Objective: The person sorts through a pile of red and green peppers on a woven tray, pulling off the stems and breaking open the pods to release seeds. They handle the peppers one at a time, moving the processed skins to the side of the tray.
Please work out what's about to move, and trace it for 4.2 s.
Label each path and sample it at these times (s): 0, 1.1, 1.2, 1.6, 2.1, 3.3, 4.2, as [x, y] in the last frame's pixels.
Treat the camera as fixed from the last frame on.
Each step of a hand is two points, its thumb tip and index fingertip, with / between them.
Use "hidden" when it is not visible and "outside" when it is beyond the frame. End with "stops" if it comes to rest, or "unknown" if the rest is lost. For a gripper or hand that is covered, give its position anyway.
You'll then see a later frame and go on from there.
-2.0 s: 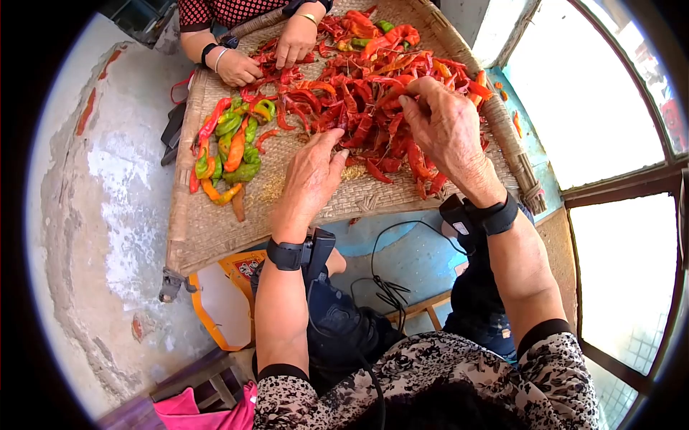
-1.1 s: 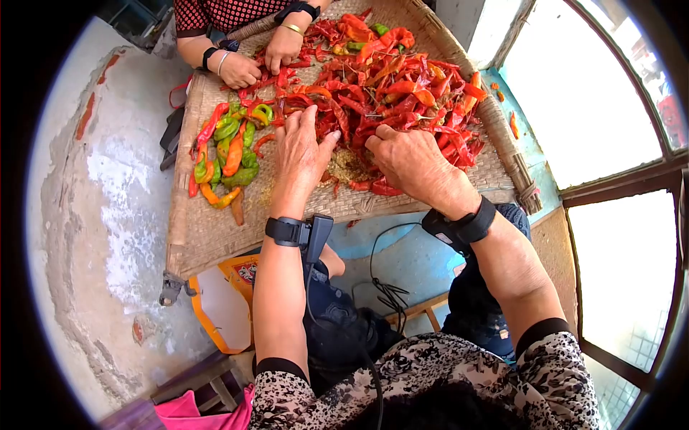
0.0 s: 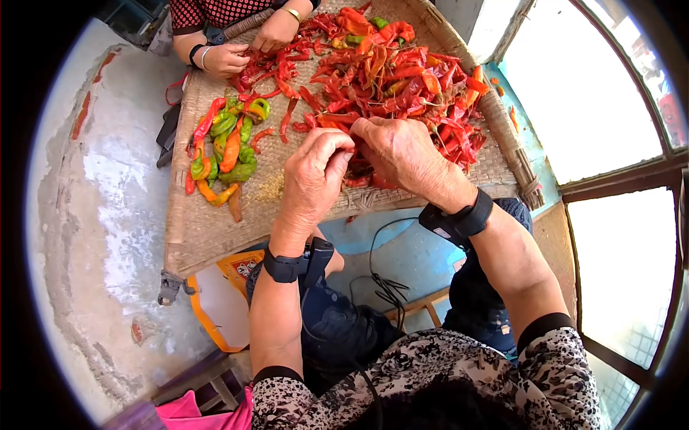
thin orange pepper: hidden [322, 139] [295, 130] [309, 123] [472, 49] hidden hidden
left hand: [344, 150]/[348, 137] [338, 122]/[334, 115] [314, 110]/[313, 109] [331, 108]/[332, 103] [333, 121]/[338, 89] [338, 125]/[332, 106] [350, 126]/[350, 109]
right hand: [363, 149]/[362, 135] [358, 134]/[362, 123] [370, 109]/[374, 103] [360, 125]/[368, 102] [428, 60]/[435, 56] [431, 61]/[435, 69] [376, 120]/[374, 105]

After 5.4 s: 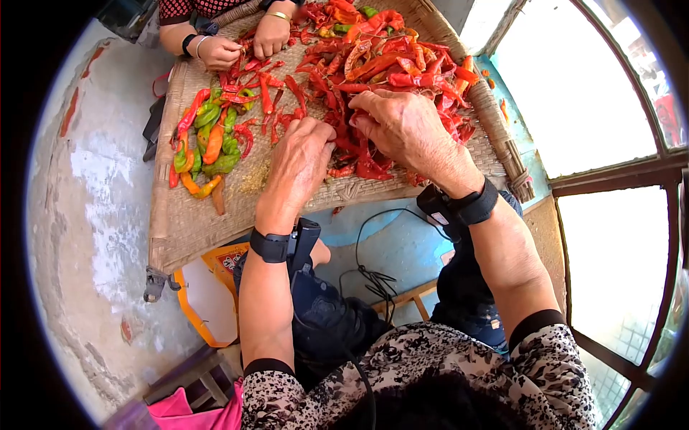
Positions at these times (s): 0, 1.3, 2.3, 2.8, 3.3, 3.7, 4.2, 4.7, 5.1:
slender red pepper: hidden hidden hidden hidden hidden hidden [344, 93] [422, 42] hidden
left hand: [328, 141]/[330, 132] [320, 117]/[312, 120] [340, 125]/[328, 114] [337, 128]/[324, 130] [339, 141]/[328, 136] [323, 117]/[313, 114] [291, 112]/[287, 109] [317, 134]/[304, 130] [316, 128]/[306, 129]
right hand: [359, 116]/[364, 103] [385, 70]/[390, 41] [431, 55]/[442, 29] [354, 105]/[355, 96] [349, 118]/[348, 109] [341, 117]/[347, 101] [342, 109]/[370, 117] [398, 57]/[419, 74] [401, 67]/[412, 40]

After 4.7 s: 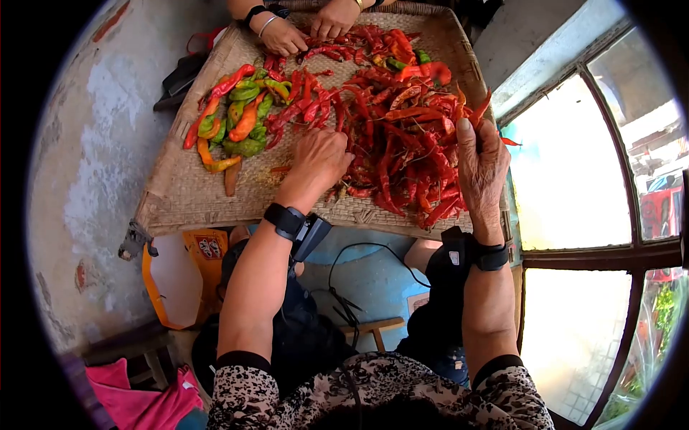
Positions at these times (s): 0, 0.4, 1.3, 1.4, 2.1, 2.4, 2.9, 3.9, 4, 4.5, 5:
wrinkled red pepper: hidden hidden [360, 132] [359, 133] [308, 156] stops
short red pepper with long stem: hidden hidden hidden hidden [402, 143] [404, 142] [286, 88] hidden hidden hidden hidden
left hand: [348, 153]/[337, 145] [351, 148]/[341, 145] [361, 124]/[355, 128] [355, 117]/[351, 124] [302, 101]/[288, 90] [391, 154]/[386, 138] [294, 104]/[287, 95] [330, 166]/[331, 157] [330, 161]/[328, 154] [352, 160]/[343, 150] [282, 106]/[266, 79]
right hand: [456, 117]/[463, 137] [452, 126]/[469, 107] [367, 163]/[375, 152] [363, 163]/[372, 151] [389, 144]/[405, 157] [387, 145]/[397, 151] [395, 147]/[397, 136] [404, 154]/[400, 136] [409, 145]/[403, 129] [391, 148]/[391, 126] [384, 154]/[383, 138]

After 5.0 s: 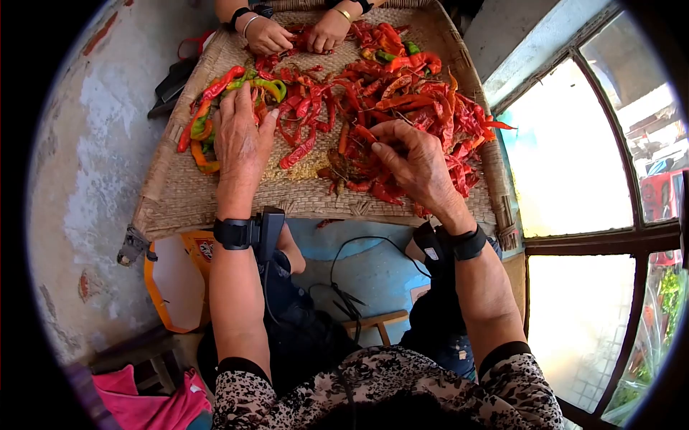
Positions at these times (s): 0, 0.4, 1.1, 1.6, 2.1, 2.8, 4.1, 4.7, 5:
dried red pepper: hidden hidden hidden [396, 135] [365, 141] hidden hidden hidden hidden
left hand: [271, 104]/[254, 78] [349, 135]/[343, 124] [343, 185]/[339, 173] [336, 156]/[335, 149] [357, 148]/[356, 130] [250, 97]/[235, 80] [275, 94]/[258, 80] [353, 155]/[353, 143] [335, 130]/[327, 127]
right hand: [375, 144]/[373, 129] [377, 139]/[375, 125] [361, 173]/[367, 164] [392, 122]/[392, 121] [377, 136]/[374, 132] [375, 185]/[384, 176] [382, 158]/[375, 140] [371, 158]/[375, 150] [382, 166]/[388, 140]

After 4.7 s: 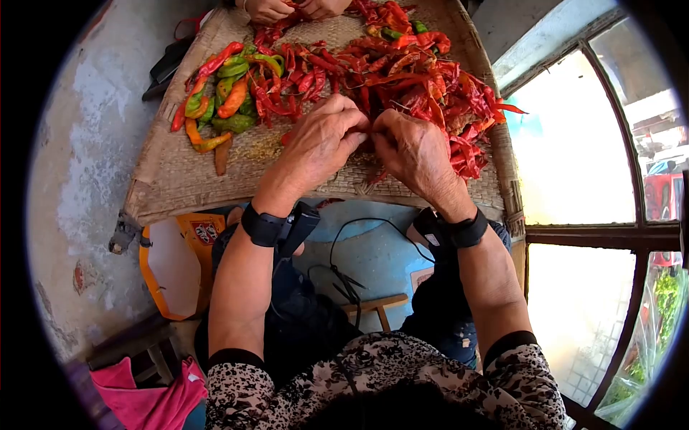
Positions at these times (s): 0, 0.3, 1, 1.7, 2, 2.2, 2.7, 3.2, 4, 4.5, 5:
left hand: [359, 131]/[359, 118] [340, 104]/[332, 101] [354, 141]/[341, 130] [343, 134]/[342, 123] [357, 126]/[355, 118] [364, 128]/[363, 118] [372, 133]/[371, 119] [372, 150]/[359, 142] [325, 109]/[318, 101] [331, 106]/[325, 105] [345, 119]/[339, 100]
right hand: [378, 135]/[383, 126] [388, 143]/[395, 117] [385, 154]/[391, 141] [382, 154]/[392, 141] [381, 135]/[385, 116] [379, 133]/[375, 109] [390, 121]/[389, 111] [395, 118]/[394, 107] [393, 121]/[394, 112] [395, 135]/[398, 126] [387, 145]/[387, 134]

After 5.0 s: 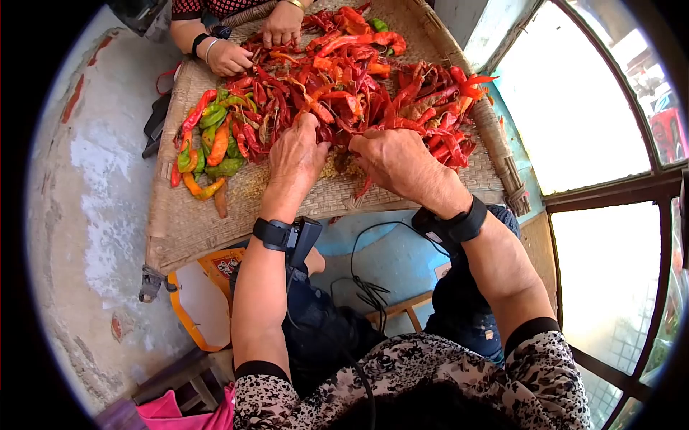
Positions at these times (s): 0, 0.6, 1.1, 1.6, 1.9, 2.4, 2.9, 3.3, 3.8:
short orange-red pepper: hidden hidden [351, 126] [258, 101] hidden hidden hidden hidden hidden
left hand: [323, 139]/[311, 122] [345, 145]/[342, 126] [337, 128]/[328, 106] [269, 92]/[258, 84] [347, 139]/[341, 121] [289, 98]/[279, 84] [304, 115]/[295, 103] [348, 137]/[345, 122] [313, 108]/[306, 105]
right hand: [364, 156]/[361, 144] [362, 146]/[351, 120] [363, 118]/[370, 115] [371, 128]/[381, 112] [379, 148]/[389, 140] [386, 150]/[391, 142] [393, 97]/[395, 84] [383, 128]/[380, 116] [391, 113]/[398, 95]

